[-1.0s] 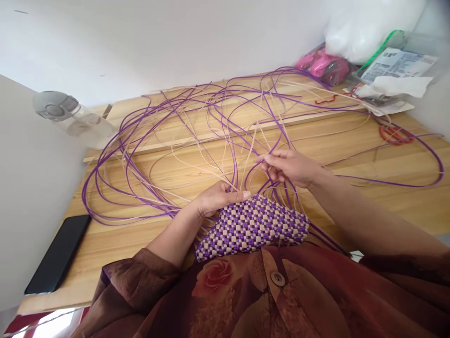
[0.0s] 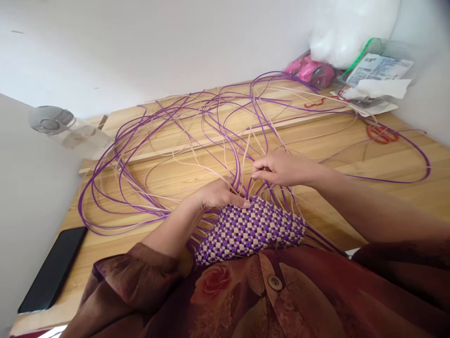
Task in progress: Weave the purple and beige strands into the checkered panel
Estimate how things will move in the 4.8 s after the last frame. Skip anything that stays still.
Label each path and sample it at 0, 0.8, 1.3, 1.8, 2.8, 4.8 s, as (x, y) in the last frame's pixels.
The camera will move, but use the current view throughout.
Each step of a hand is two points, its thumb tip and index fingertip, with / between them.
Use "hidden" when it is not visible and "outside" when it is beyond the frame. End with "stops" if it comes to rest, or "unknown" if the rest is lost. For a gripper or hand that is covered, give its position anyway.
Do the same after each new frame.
purple and beige checkered woven panel with loose strands: (250, 229) (245, 232) (244, 236) (243, 239) (245, 232) (246, 235)
right hand: (255, 175)/(258, 181) (259, 177)/(260, 178) (247, 199)/(252, 196) (242, 198)/(248, 200) (242, 193)/(243, 194) unknown

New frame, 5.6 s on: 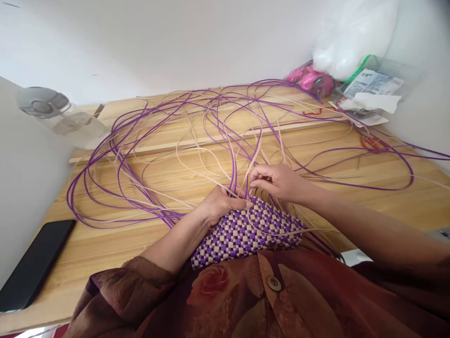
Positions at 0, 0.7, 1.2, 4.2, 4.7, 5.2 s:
left hand: (254, 207)/(247, 200) (254, 205)/(249, 199) (252, 198)/(248, 201) (253, 201)/(244, 201) stops
right hand: (251, 185)/(252, 187) (262, 194)/(266, 199) (257, 198)/(258, 204) (378, 74)/(405, 80) unknown

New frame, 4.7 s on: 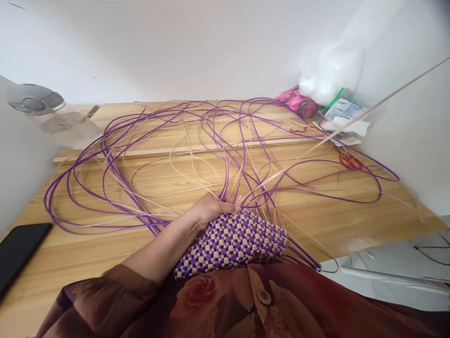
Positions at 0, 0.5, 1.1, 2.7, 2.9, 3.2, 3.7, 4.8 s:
left hand: (242, 209)/(231, 208) (242, 209)/(231, 207) (241, 209)/(233, 207) (241, 210)/(232, 207) (241, 210)/(234, 209) (243, 211)/(241, 201) (242, 203)/(241, 197) (240, 203)/(235, 203)

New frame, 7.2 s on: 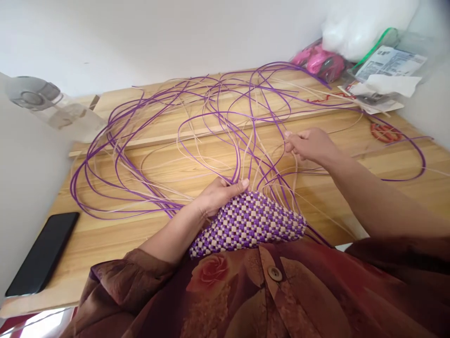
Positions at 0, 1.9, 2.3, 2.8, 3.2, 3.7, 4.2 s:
purple and beige checkered woven panel with loose strands: (247, 223) (244, 232) (248, 229) (246, 226) (247, 225) (244, 224) (249, 227)
left hand: (251, 183)/(247, 194) (263, 193)/(257, 190) (261, 196)/(256, 189) (255, 192)/(246, 193) (255, 191)/(247, 191) (254, 192)/(245, 191) (256, 194)/(250, 191)
right hand: (284, 134)/(288, 150) (251, 206)/(247, 199) (249, 175)/(244, 176) unknown

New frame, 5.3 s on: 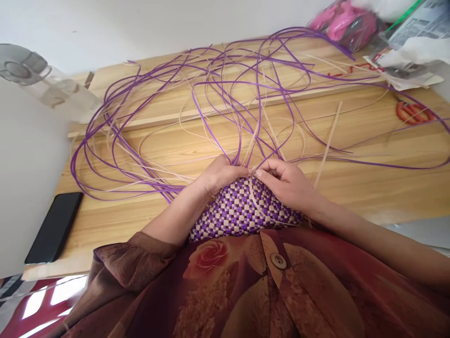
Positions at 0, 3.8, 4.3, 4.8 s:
left hand: (253, 173)/(246, 176) (253, 170)/(250, 165) stops
right hand: (258, 172)/(260, 180) (258, 196)/(265, 193) unknown

